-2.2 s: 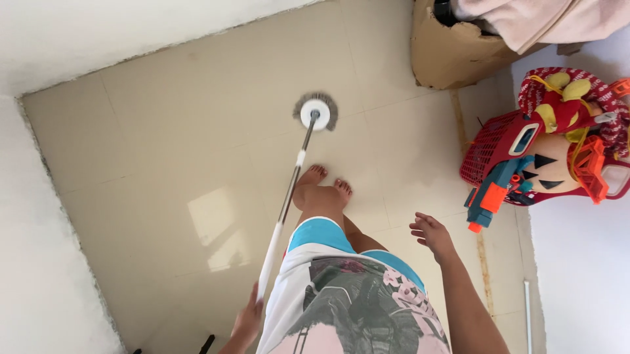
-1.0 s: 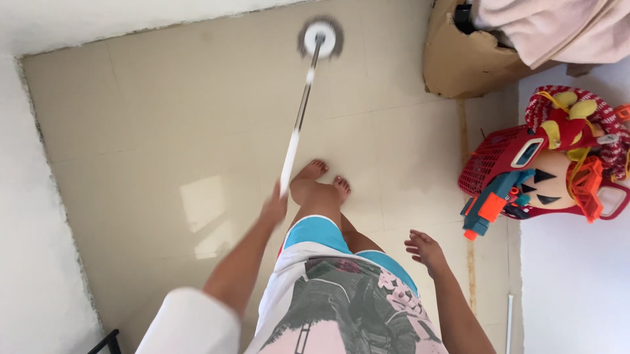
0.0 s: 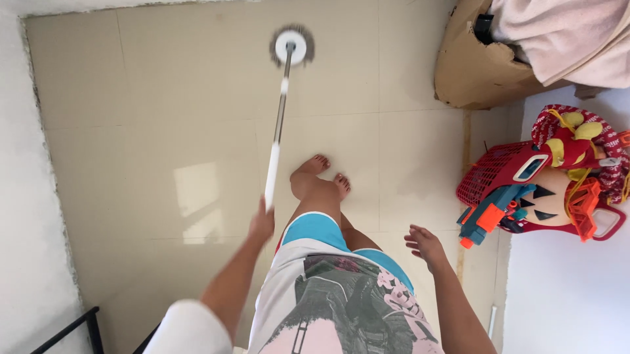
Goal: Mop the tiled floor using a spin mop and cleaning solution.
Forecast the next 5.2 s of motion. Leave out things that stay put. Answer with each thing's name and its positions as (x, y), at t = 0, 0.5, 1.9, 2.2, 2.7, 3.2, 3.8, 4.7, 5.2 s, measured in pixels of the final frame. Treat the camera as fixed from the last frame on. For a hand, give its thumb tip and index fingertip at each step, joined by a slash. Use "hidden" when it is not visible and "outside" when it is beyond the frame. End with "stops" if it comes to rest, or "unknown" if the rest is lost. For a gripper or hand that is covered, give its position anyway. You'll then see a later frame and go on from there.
spin mop with white and steel handle: (280, 123) (267, 166) (252, 150) (249, 85) (273, 198) (308, 83) (327, 170) (385, 78) (447, 166)
left hand: (272, 208)/(260, 193) (260, 263)/(248, 250) (248, 241)/(235, 225) (247, 151)/(236, 141) (258, 299)/(246, 281) (306, 152)/(292, 141) (323, 267)/(308, 252) (395, 141)/(399, 138) (317, 173)/(318, 172)
right hand: (412, 230)/(409, 226) (404, 239)/(401, 238) (381, 206)/(379, 204) (390, 229)/(388, 227) (407, 195)/(404, 196) (461, 206)/(457, 206) (459, 185)/(452, 185) (404, 140)/(404, 125) (515, 250)/(509, 230)

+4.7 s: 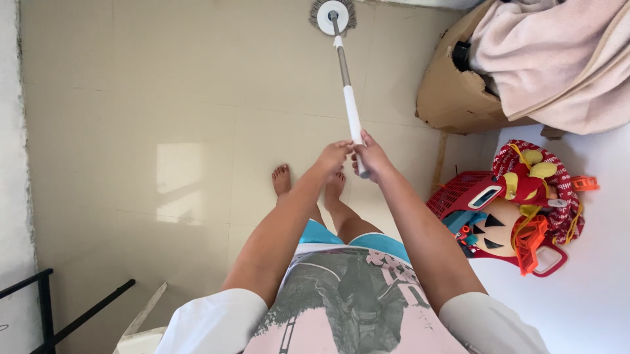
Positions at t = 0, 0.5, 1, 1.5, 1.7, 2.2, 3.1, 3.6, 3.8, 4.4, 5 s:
spin mop with white and steel handle: (346, 84) (398, 180) (368, 100) (328, 122) (279, 68) (287, 155) (262, 65) (137, 56) (102, 49) (273, 51) (171, 23)
left hand: (350, 148)/(355, 145) (271, 166)/(274, 165) (257, 188)/(260, 185) (219, 205)/(223, 202) (194, 213)/(199, 210) (152, 221)/(158, 218) (186, 181)/(191, 179) (192, 182)/(197, 180) (188, 190)/(193, 189) (182, 178)/(187, 177) (187, 184)/(193, 184)
right hand: (356, 147)/(361, 132) (443, 270)/(444, 251) (410, 181)/(410, 160) (377, 190)/(376, 166) (323, 128)/(327, 107) (356, 217)/(354, 197) (352, 46)/(348, 38) (205, 51)/(193, 42) (166, 40)/(155, 30) (347, 37)/(332, 25) (250, 7)/(234, 0)

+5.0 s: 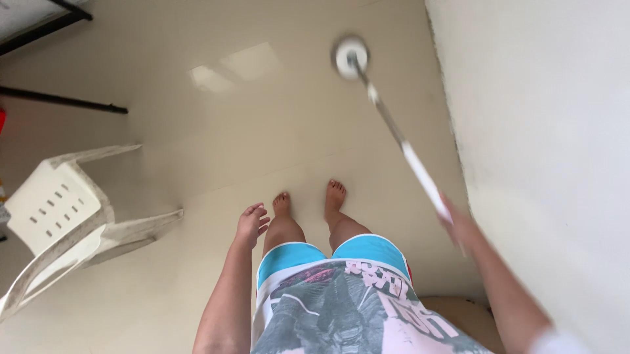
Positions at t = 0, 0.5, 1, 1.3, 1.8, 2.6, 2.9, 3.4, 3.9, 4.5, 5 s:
spin mop with white and steel handle: (399, 138) (411, 177) (408, 113) (425, 229) (426, 92) (404, 184) (390, 79) (394, 216) (344, 86) (398, 196) (401, 123)
left hand: (262, 206)/(263, 203) (275, 179)/(278, 176) (261, 188)/(262, 185) (271, 184)/(272, 183) (271, 199)/(273, 197) (276, 196)/(278, 194) (266, 200)/(267, 198) (266, 199)/(269, 197) (257, 213)/(259, 210) (282, 193)/(284, 190) (273, 206)/(275, 204)
right hand: (439, 218)/(439, 196) (438, 260)/(444, 241) (437, 185)/(439, 187) (448, 325)/(449, 305) (436, 161)/(443, 145) (426, 257)/(433, 238) (411, 146)/(420, 128) (440, 260)/(438, 253) (378, 149)/(384, 131) (436, 256)/(430, 259) (444, 199)/(446, 181)

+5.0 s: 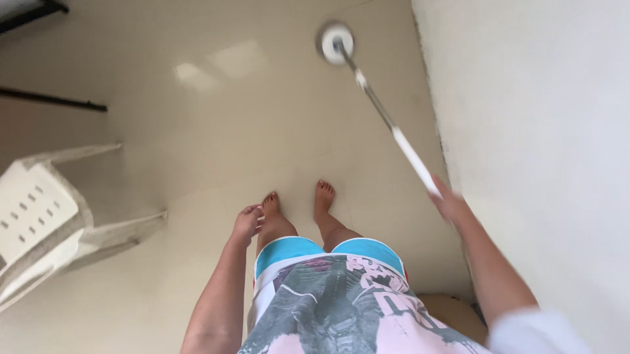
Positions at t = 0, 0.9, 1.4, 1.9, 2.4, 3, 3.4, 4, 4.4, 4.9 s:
spin mop with white and steel handle: (389, 122) (404, 217) (416, 125) (393, 121) (375, 32) outside outside outside (358, 15) outside
left hand: (261, 206)/(263, 204) (273, 185)/(274, 183) (270, 176)/(272, 175) (245, 148)/(248, 146) (197, 91)/(201, 93) (194, 79)/(198, 81) (204, 69)/(208, 74) (211, 63)/(214, 66) (209, 74)/(213, 79) (211, 52)/(215, 57)
right hand: (430, 197)/(432, 179) (411, 302)/(419, 287) (420, 197)/(428, 183) (398, 196)/(410, 183) (387, 100)/(389, 100) (333, 33)/(344, 20) (376, 66)/(385, 48) outside (401, 91)/(401, 72) (368, 14)/outside

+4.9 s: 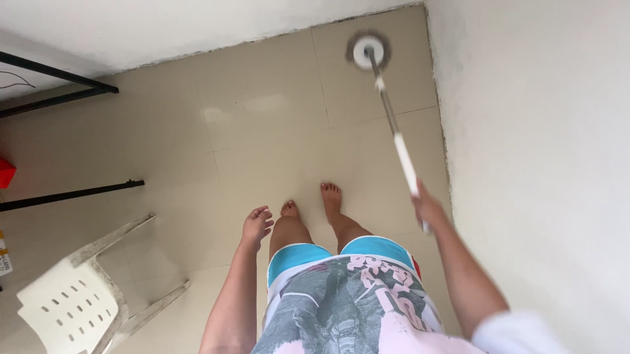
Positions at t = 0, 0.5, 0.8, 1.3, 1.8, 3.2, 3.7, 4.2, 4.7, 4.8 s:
spin mop with white and steel handle: (395, 130) (423, 201) (426, 186) (442, 119) (441, 193) (406, 186) (346, 115) (387, 180) (256, 133) (244, 137)
left hand: (268, 210)/(268, 206) (265, 210)/(266, 207) (280, 201)/(281, 196) (270, 214)/(270, 211) (280, 207)/(282, 203) (269, 226)/(269, 221) (271, 228)/(272, 224) (268, 245)/(268, 240) (264, 251)/(265, 247) (262, 253)/(263, 250)
right hand: (414, 197)/(419, 178) (447, 283)/(455, 266) (445, 258)/(447, 247) (460, 187)/(467, 171) (458, 272)/(465, 251) (434, 268)/(442, 242) (383, 178)/(388, 150) (468, 230)/(462, 208) (316, 142)/(309, 127) (305, 146)/(297, 131)

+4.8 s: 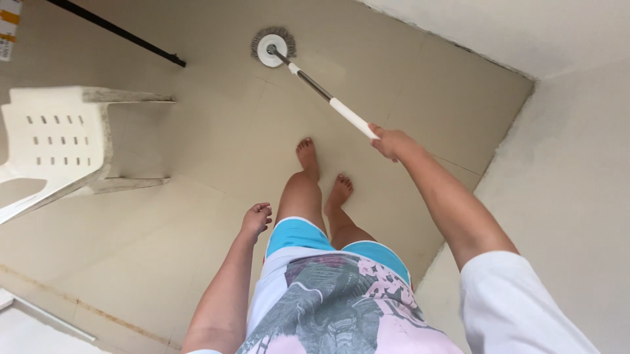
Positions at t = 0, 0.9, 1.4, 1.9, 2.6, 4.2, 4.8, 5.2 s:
spin mop with white and steel handle: (329, 98) (338, 68) (398, 181) (337, 48) (392, 94) outside outside (373, 19)
left hand: (269, 207)/(269, 204) (251, 165)/(253, 162) (242, 154)/(244, 151) (238, 161)/(240, 159) (253, 104)/(256, 104) outside outside outside
right hand: (378, 144)/(377, 125) (380, 132)/(384, 114) (450, 265)/(455, 242) (376, 113)/(386, 97) (464, 148)/(463, 130) outside outside (460, 37)/(454, 32)

